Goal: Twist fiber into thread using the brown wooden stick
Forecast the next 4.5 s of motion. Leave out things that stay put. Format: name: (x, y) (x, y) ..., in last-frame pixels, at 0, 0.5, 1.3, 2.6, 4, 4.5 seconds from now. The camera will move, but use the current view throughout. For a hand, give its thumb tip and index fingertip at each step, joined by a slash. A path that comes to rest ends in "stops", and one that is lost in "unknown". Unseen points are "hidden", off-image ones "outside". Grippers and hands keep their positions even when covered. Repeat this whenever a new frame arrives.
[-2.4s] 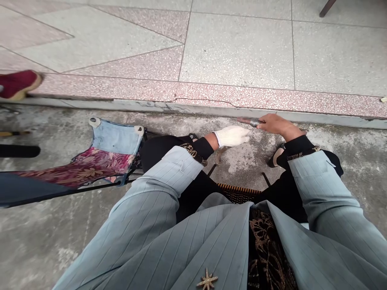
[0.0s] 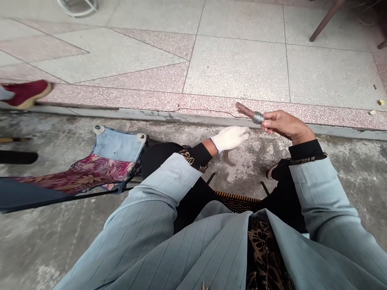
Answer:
brown wooden stick wound with grey thread: (258, 118) (262, 116) (260, 117) (260, 145) (261, 121) (267, 115)
left hand: (247, 134)/(246, 136) (253, 141)/(247, 138) (254, 145)/(248, 146) (253, 136)/(251, 139) (252, 141)/(248, 141) (252, 136)/(250, 138)
right hand: (261, 126)/(261, 129) (263, 123)/(265, 126) (259, 123)/(261, 126) (266, 149)/(262, 149) (262, 126)/(264, 128) (267, 124)/(265, 128)

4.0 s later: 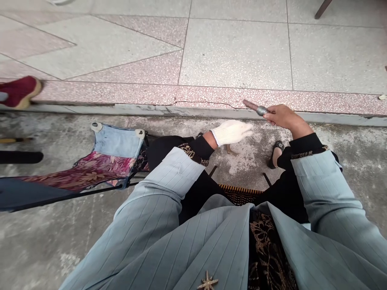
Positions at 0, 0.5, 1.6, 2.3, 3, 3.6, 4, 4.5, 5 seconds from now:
brown wooden stick wound with grey thread: (262, 111) (267, 105) (269, 103) (253, 143) (257, 123) (275, 105) (270, 113) (268, 146) (269, 152)
curved brown wooden spindle piece: (230, 150) (229, 149) (230, 152) (229, 152) (226, 156) (226, 160) (224, 154) (223, 158) (233, 163)
left hand: (253, 133)/(248, 133) (252, 128)/(250, 130) (256, 131)/(254, 136) (250, 139)/(246, 141) (250, 135)/(245, 136) (258, 125)/(254, 130) (257, 134)/(252, 134) (261, 138)/(259, 142) (264, 145)/(259, 148)
right hand: (262, 117)/(265, 119) (268, 115)/(266, 118) (275, 110)/(276, 115) (259, 145)/(261, 146) (259, 130)/(261, 130) (277, 116)/(279, 122) (268, 122)/(272, 124) (276, 153)/(272, 152) (273, 154)/(277, 155)

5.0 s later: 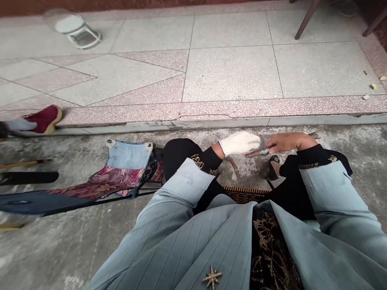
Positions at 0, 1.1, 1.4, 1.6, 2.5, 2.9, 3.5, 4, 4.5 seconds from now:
brown wooden stick wound with grey thread: (265, 151) (265, 133) (264, 113) (262, 119) (262, 131) (265, 130) (257, 150) (268, 109) (260, 145)
curved brown wooden spindle piece: (233, 164) (229, 156) (228, 158) (228, 157) (228, 154) (231, 162) (229, 158) stops
left hand: (259, 145)/(256, 148) (249, 128)/(250, 133) (254, 138)/(254, 142) (254, 137)/(252, 141) (253, 136)/(252, 141) (252, 132)/(252, 138) (250, 137)/(249, 141) (253, 139)/(251, 144) (249, 135)/(249, 139)
right hand: (269, 152)/(273, 154) (267, 139)/(265, 140) (263, 120)/(267, 124) (264, 126)/(266, 129) (266, 135)/(268, 137) (268, 137)/(267, 139) (264, 152)/(267, 154) (267, 115)/(272, 120) (266, 147)/(265, 148)

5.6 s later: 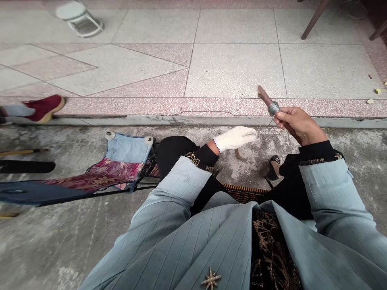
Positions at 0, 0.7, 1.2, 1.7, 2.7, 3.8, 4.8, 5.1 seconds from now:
brown wooden stick wound with grey thread: (273, 108) (265, 140) (263, 126) (273, 119) (273, 110) (270, 112) (273, 109) (264, 133)
left hand: (256, 137)/(253, 143) (256, 135)/(255, 139) (260, 143)/(255, 150) (260, 133)/(258, 142) (262, 133)/(259, 140) (264, 141)/(259, 148) (259, 137)/(257, 143) (255, 139)/(252, 142)
right hand: (274, 116)/(276, 121) (271, 143)/(271, 145) (264, 132)/(269, 134) (276, 127)/(276, 131) (278, 117)/(278, 123) (269, 119)/(273, 123) (271, 115)/(273, 119) (266, 140)/(270, 141)

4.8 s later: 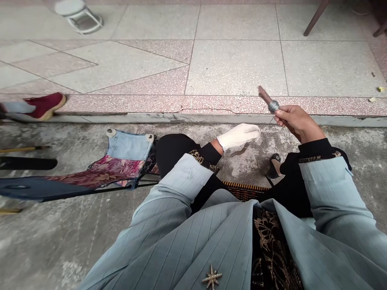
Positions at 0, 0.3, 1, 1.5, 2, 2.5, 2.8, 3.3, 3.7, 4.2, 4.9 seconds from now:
brown wooden stick wound with grey thread: (273, 106) (264, 131) (268, 112) (272, 127) (265, 116) (269, 134) (275, 102) (261, 145) (268, 110) (266, 140) (265, 127)
curved brown wooden spindle piece: (238, 151) (241, 151) (242, 149) (249, 146) (245, 148) (247, 147) (241, 150) (238, 149) (239, 154) stops
right hand: (272, 113)/(274, 117) (266, 138)/(271, 139) (268, 119)/(271, 122) (275, 133)/(273, 135) (264, 122)/(268, 125) (273, 138)/(270, 140) (274, 106)/(274, 112) (269, 148)/(269, 149) (268, 117)/(270, 120) (271, 144)/(271, 145) (268, 133)/(271, 134)

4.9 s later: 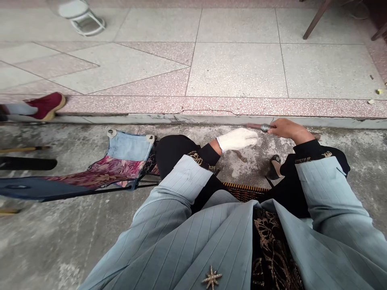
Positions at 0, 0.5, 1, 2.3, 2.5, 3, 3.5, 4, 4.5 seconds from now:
brown wooden stick wound with grey thread: (265, 128) (274, 106) (262, 146) (274, 105) (273, 109) (268, 131) (266, 117) (269, 130) (267, 117)
curved brown wooden spindle piece: (239, 155) (236, 152) (242, 159) (237, 151) (242, 154) (243, 154) (233, 155) (233, 150) (241, 157)
left hand: (257, 141)/(252, 145) (258, 132)/(256, 139) (255, 138)/(252, 142) (257, 131)/(254, 138) (259, 137)/(256, 143) (256, 130)/(255, 135) (259, 139)/(255, 145) (256, 130)/(254, 136) (259, 138)/(255, 143)
right hand: (268, 134)/(272, 135) (275, 116)/(273, 119) (267, 148)/(272, 149) (276, 111)/(275, 114) (269, 115)/(273, 118) (272, 138)/(271, 141) (266, 124)/(270, 126) (273, 138)/(271, 140) (268, 125)/(274, 128)

